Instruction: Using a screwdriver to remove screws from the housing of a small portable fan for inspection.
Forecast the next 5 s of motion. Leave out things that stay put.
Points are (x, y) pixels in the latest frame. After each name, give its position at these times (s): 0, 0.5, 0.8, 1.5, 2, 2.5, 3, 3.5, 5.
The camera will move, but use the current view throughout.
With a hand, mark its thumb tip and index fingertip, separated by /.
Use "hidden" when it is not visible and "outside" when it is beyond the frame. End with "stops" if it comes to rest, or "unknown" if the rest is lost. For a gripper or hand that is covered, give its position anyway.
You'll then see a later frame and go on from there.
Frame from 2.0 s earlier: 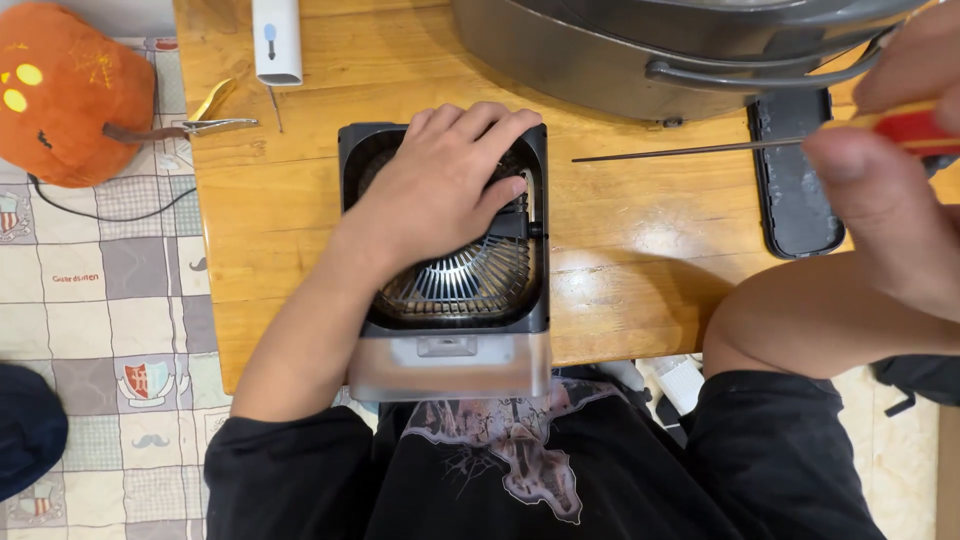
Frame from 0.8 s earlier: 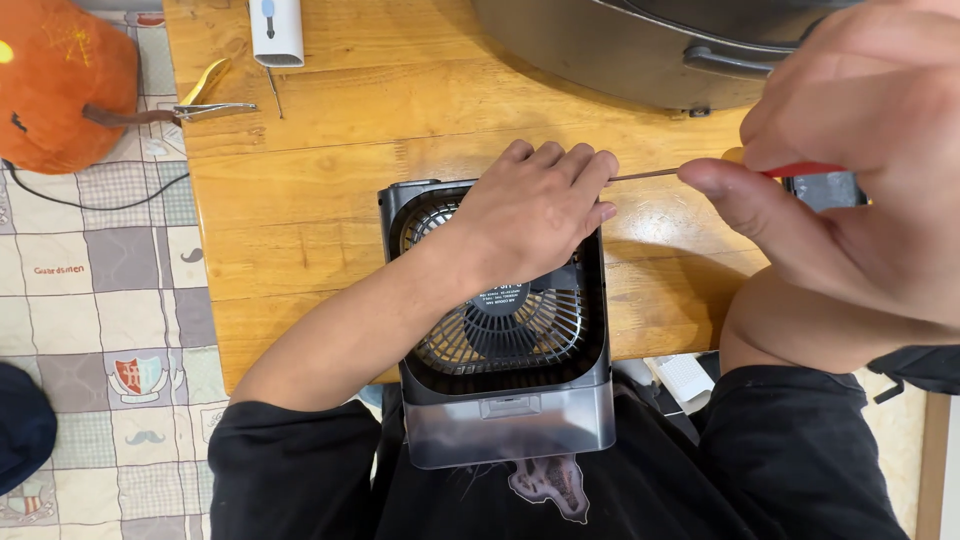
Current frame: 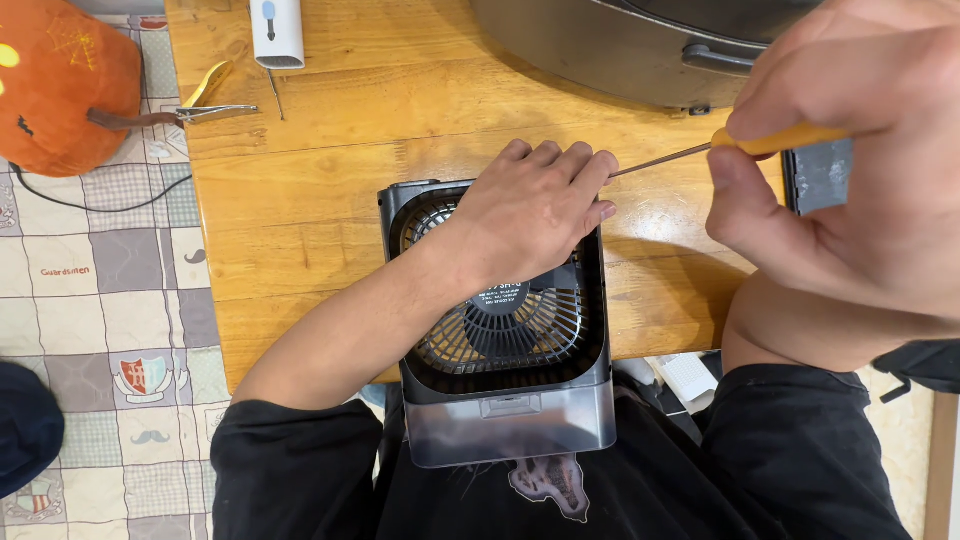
long screwdriver with red and yellow handle: (726, 143) (735, 127) (739, 130) (739, 126) (745, 113) (753, 125) (759, 132) (768, 136) (733, 147)
right hand: (720, 147)/(742, 140) (721, 116)/(774, 95) (724, 123)/(757, 112) (771, 118)/(764, 65) (742, 103)/(774, 56) (767, 125)/(798, 109) (752, 113)/(779, 131) (773, 125)/(810, 141) (741, 87)/(727, 119)

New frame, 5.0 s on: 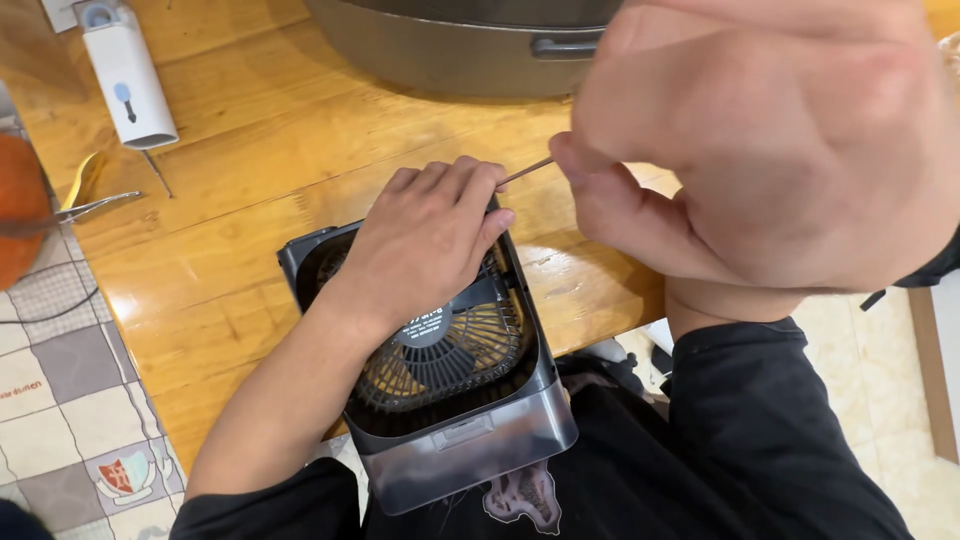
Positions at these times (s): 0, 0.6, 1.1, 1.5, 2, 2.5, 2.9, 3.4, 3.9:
small black portable fan with translucent tank: (429, 345) (429, 344) (422, 345) (427, 341) (426, 340) (427, 339) (429, 337) (414, 304) (414, 301)
long screwdriver with red and yellow handle: (578, 152) (646, 157) (671, 207) (695, 255) (731, 326) (728, 332) (653, 307) (579, 240) (598, 218)
left hand: (508, 216)/(497, 184) (508, 217)/(498, 199) (505, 219)/(496, 213) (512, 224)/(503, 213) (512, 222)/(504, 211) (510, 220)/(503, 209) (510, 217)/(500, 203) (479, 225)/(507, 195) (526, 245)/(517, 236)
right hand: (569, 91)/(562, 126) (636, 175)/(690, 184) unknown

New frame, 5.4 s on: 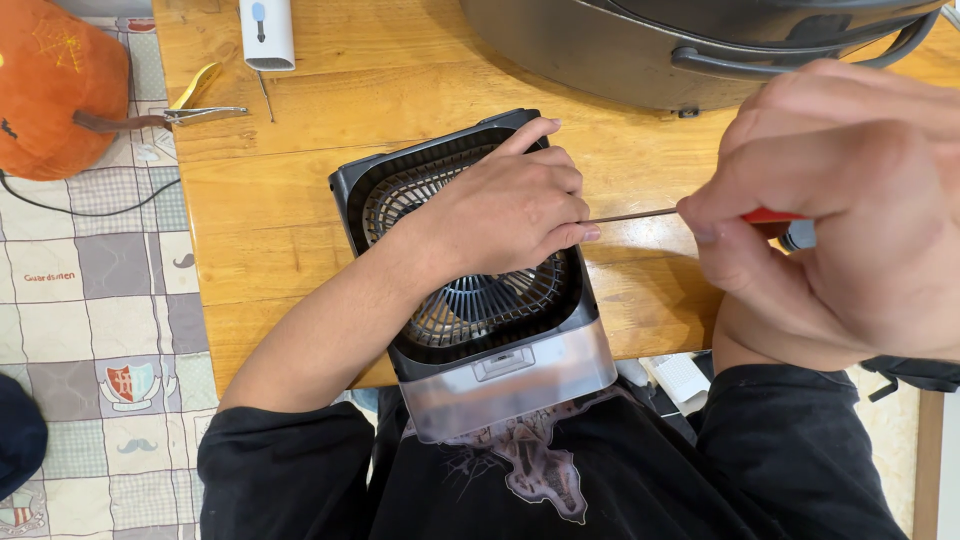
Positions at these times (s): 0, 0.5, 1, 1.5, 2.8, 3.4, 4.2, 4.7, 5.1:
right hand: (712, 201)/(707, 239) (714, 199)/(708, 215) (673, 208)/(700, 239) (666, 195)/(692, 213) (665, 220)/(730, 225) (671, 218)/(719, 222) (651, 230)/(721, 240) (668, 210)/(726, 208) (652, 209)/(711, 229)

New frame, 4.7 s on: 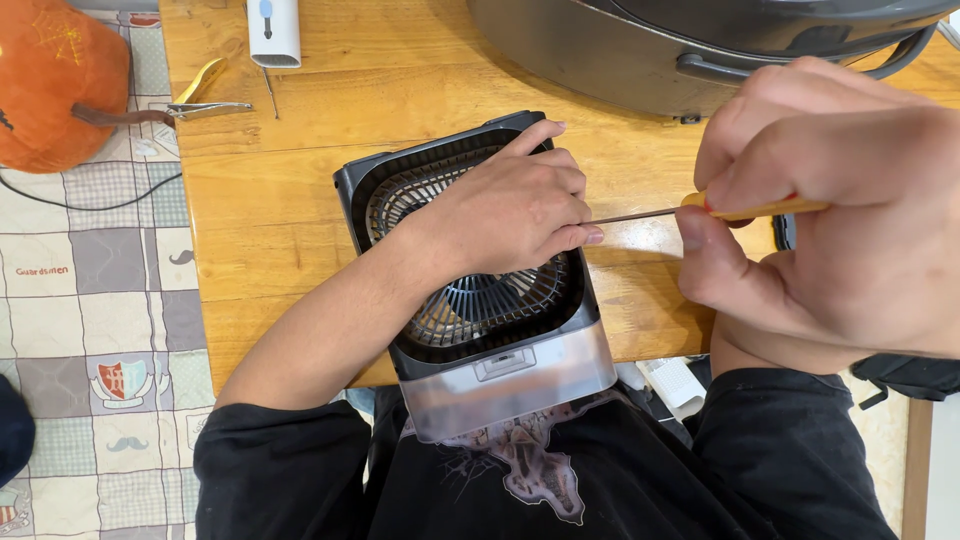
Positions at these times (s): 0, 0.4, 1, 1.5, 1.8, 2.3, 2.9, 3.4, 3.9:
long screwdriver with red and yellow handle: (696, 206) (689, 214) (702, 202) (706, 203) (707, 201) (733, 209) (717, 199) (723, 198) (726, 212)
left hand: (602, 244)/(570, 243) (603, 244)/(572, 242) (626, 247)/(599, 236) (629, 244)/(578, 237) (629, 243)/(580, 235) (656, 286)/(800, 127) (744, 212)/(769, 154) (732, 216)/(787, 151) (739, 226)/(763, 168)
right hand: (674, 214)/(732, 212) (659, 212)/(717, 232) (753, 250)/(688, 155) (741, 214)/(769, 133) (765, 217)/(800, 140) (788, 217)/(753, 150) (808, 239)/(805, 128) (801, 232)/(778, 135) (812, 245)/(787, 164)

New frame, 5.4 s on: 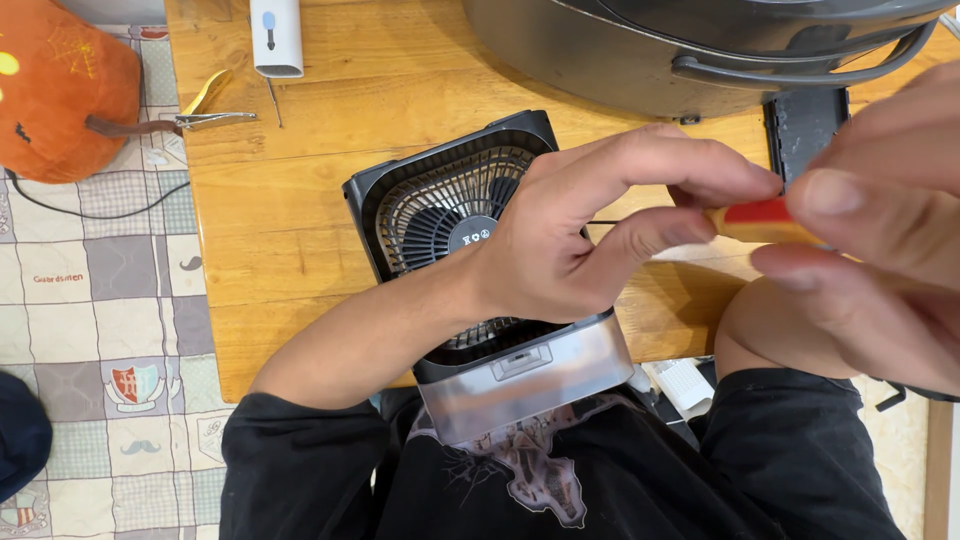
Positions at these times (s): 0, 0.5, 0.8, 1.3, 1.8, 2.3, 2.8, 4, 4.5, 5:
long screwdriver with red and yellow handle: (720, 220) (719, 222) (698, 223) (709, 230) (701, 221) (700, 223) (686, 224) (713, 218) stops
left hand: (699, 209)/(749, 178) (688, 208)/(745, 174) (694, 225)/(729, 180) (699, 218)/(720, 159) (687, 216)/(727, 170) (709, 221)/(709, 157) (720, 243)/(716, 173) (720, 234)/(685, 226) (704, 232)/(661, 231) (708, 232)/(641, 232)
right hand: (777, 254)/(783, 169) (716, 258)/(791, 244) (697, 264)/(705, 214) (710, 259)/(713, 218) (716, 237)/(684, 202) (698, 249)/(674, 215) (729, 216)/(716, 229) (706, 239)/(746, 233) (686, 235)/(747, 218) (683, 247)/(745, 228)

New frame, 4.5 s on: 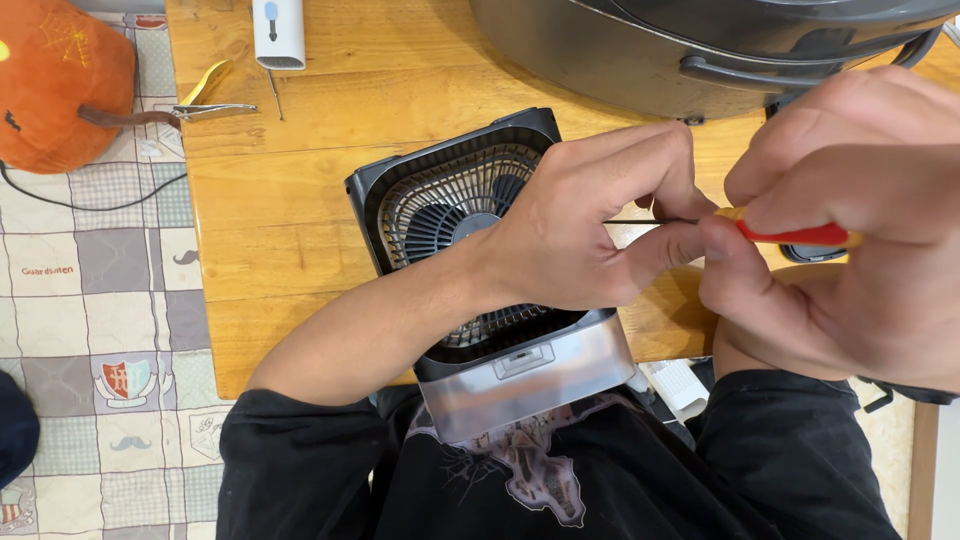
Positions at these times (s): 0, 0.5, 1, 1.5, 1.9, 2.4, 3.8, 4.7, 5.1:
left hand: (720, 232)/(673, 231) (722, 233)/(653, 232) (707, 236)/(644, 231) (705, 227)/(652, 225) (625, 240)/(615, 216) (619, 245)/(600, 227) stops
right hand: (696, 235)/(758, 220) (692, 248)/(755, 230) (676, 234)/(757, 239) (678, 243)/(777, 248) (698, 251)/(789, 253) (684, 261)/(773, 259) (707, 239)/(795, 247) (714, 240)/(795, 252) (707, 240)/(779, 263)

